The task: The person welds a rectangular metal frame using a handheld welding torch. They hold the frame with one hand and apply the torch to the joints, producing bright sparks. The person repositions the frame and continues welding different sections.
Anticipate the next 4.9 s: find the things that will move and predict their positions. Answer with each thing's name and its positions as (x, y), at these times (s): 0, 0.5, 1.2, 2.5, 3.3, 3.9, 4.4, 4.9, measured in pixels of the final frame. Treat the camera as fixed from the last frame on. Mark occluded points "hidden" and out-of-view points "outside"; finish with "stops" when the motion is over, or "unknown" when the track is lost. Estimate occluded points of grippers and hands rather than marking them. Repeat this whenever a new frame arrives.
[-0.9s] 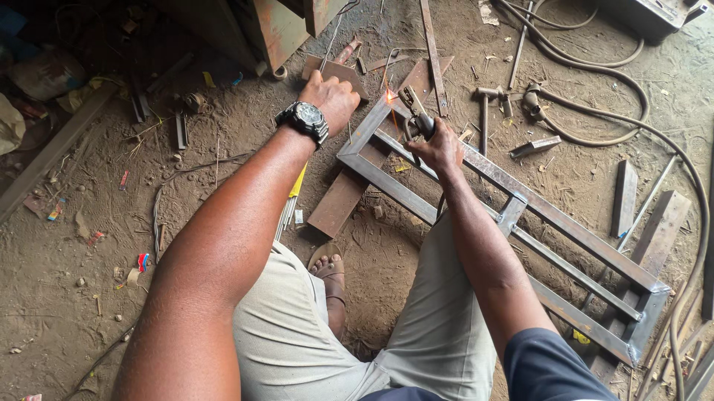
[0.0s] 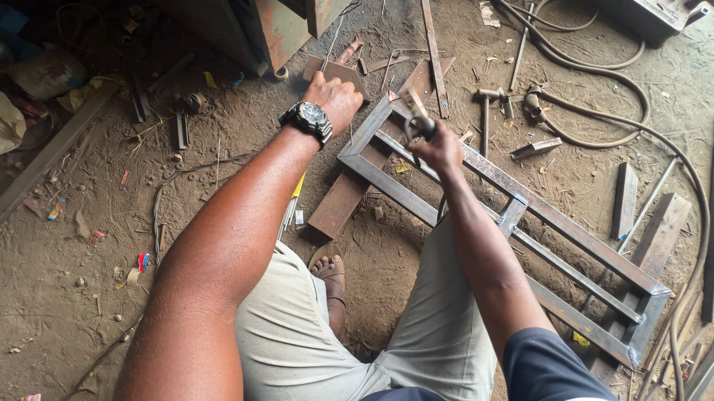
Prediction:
welding torch (electrode holder): (421, 116) (436, 110) (421, 115) stops

